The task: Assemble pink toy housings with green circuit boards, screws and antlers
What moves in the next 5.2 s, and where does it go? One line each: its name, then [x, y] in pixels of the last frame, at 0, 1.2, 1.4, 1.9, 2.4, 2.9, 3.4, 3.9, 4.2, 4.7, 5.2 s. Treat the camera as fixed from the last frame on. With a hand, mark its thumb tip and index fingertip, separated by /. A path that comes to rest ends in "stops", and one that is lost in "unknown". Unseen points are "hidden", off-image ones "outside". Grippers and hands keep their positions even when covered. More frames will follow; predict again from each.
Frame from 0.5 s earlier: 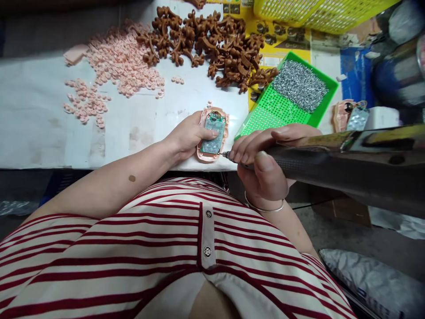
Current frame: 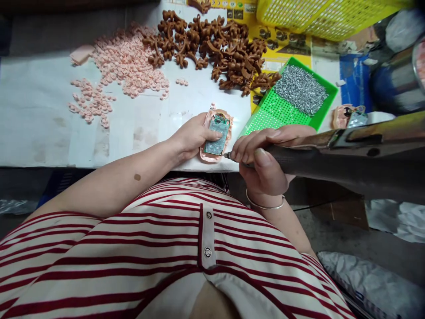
pink housing with fitted circuit board: [216, 136] [154, 133] [151, 128] [154, 125] [161, 133] [161, 133] [160, 138] [164, 142] [164, 143] [158, 138] [127, 133]
brown antler piece: hidden hidden hidden [206, 66] [173, 96] [170, 103] [172, 112] [173, 113] [176, 115] [172, 111] [134, 103]
left hand: [225, 139]/[230, 123] [163, 128]/[174, 116] [158, 124]/[170, 112] [158, 121]/[170, 112] [170, 133]/[179, 121] [169, 132]/[178, 121] [168, 140]/[179, 130] [169, 143]/[180, 135] [173, 143]/[179, 135] [166, 139]/[178, 131] [136, 130]/[143, 120]

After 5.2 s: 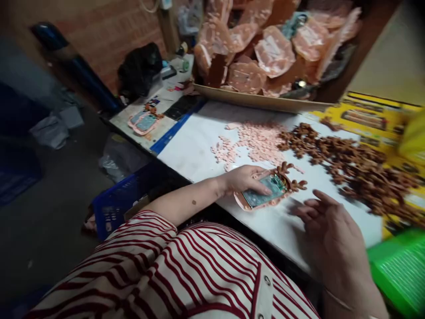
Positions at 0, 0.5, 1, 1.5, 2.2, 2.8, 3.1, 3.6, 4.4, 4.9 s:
pink housing with fitted circuit board: [264, 190] [149, 126] stops
brown antler piece: [290, 178] [153, 111] [156, 111] stops
pink toy housing shell: hidden hidden [217, 35] [223, 5] [355, 17] [297, 181] [278, 178] [247, 163] [276, 185] [247, 175]
green circuit board with speaker: hidden hidden hidden hidden [307, 93] [305, 201] [275, 195] [247, 189] [273, 196] [246, 191]
left hand: [271, 190]/[270, 182] [158, 123]/[154, 115] [215, 49]/[222, 35] outside [375, 18]/[328, 8] [298, 183]/[311, 172] [275, 198]/[278, 185] [256, 174]/[250, 164] [291, 191]/[283, 185] [260, 176]/[255, 174]
right hand: [320, 196]/[310, 191] [289, 195]/[286, 197] [283, 192]/[277, 194] [284, 192]/[274, 193] [322, 173]/[312, 163] [326, 189]/[304, 179] [296, 189]/[292, 169] [264, 197]/[258, 191] [290, 206]/[276, 200] [258, 186]/[252, 188]

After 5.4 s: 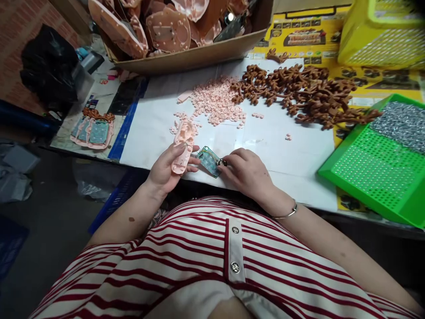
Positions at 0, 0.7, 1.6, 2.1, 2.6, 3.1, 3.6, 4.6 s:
pink toy housing shell: [183, 146] [186, 154] [215, 166] [235, 174] [240, 182] [240, 179] [231, 190] [233, 195]
green circuit board with speaker: [209, 161] [212, 166] [277, 250] [256, 214] [257, 219] [260, 209] [286, 175] [262, 163]
left hand: [188, 144]/[192, 144] [186, 158]/[197, 145] unknown
right hand: [220, 166]/[222, 164] [227, 167]/[224, 163] [283, 214]/[273, 208] [254, 165]/[251, 156] [253, 163]/[254, 155] [250, 198]/[250, 145] [297, 171]/[299, 150] [271, 159]/[271, 150]

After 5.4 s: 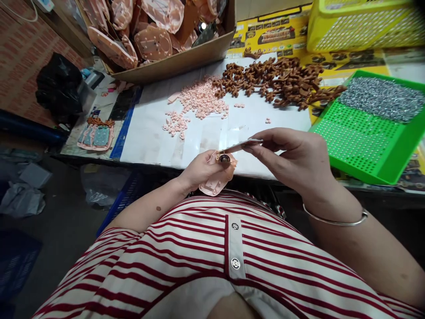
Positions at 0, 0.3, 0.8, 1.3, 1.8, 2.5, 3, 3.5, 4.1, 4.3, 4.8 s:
pink toy housing shell: [218, 175] [217, 174] [217, 174] [217, 174] [219, 175] [219, 175] [219, 175] [217, 170] [218, 167] stops
green circuit board with speaker: [240, 146] [246, 144] [239, 144] [241, 141] [242, 142] [244, 144] [242, 143] [227, 165] [223, 166] stops
left hand: [235, 162]/[233, 162] [234, 165]/[233, 164] [233, 159]/[233, 165] [232, 161]/[233, 164] [234, 166]/[235, 163] [230, 167]/[231, 165] [232, 165]/[232, 167] [224, 162]/[230, 153] [224, 158]/[229, 152] stops
right hand: [247, 147]/[244, 146] [252, 143]/[252, 146] [241, 144]/[250, 154] [241, 136]/[253, 148] [244, 137]/[250, 144] [245, 148]/[252, 138] [243, 145]/[248, 135] [232, 177]/[231, 179] [226, 178]/[224, 181] stops

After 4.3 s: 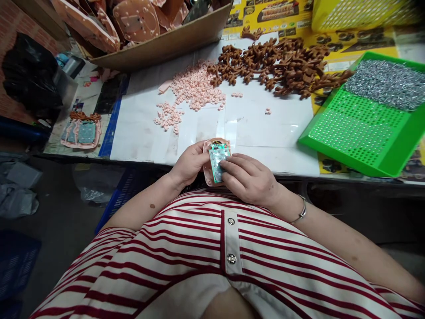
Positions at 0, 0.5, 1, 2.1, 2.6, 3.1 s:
pink toy housing shell: [216, 163] [215, 162] [213, 163] [223, 147] stops
green circuit board with speaker: [220, 163] [219, 163] [217, 163] [224, 148] stops
left hand: [221, 155]/[225, 146] [223, 152]/[226, 144] [212, 157]/[222, 144] [234, 155]/[237, 129] [235, 152]/[237, 130] [233, 149]/[237, 129]
right hand: [224, 175]/[222, 178] [222, 174]/[221, 178] [218, 175]/[217, 178] [217, 169]/[225, 133] [217, 166]/[226, 131] [216, 165]/[226, 131]

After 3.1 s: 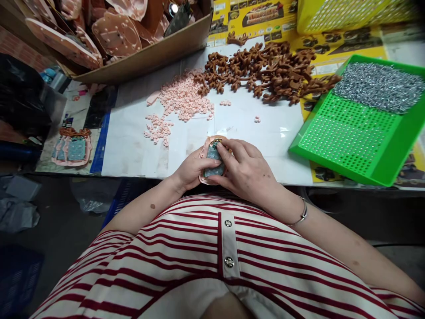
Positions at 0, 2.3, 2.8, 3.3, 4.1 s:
pink toy housing shell: [212, 160] [290, 168] [292, 168] [278, 179] [277, 177]
green circuit board with speaker: [214, 160] [290, 170] [291, 170] [279, 181] [278, 179]
left hand: [222, 163]/[226, 141] [312, 176]/[307, 161] [316, 175]/[309, 161] [301, 184]/[292, 164] [297, 183]/[294, 163]
right hand: [207, 179]/[215, 144] outside unknown

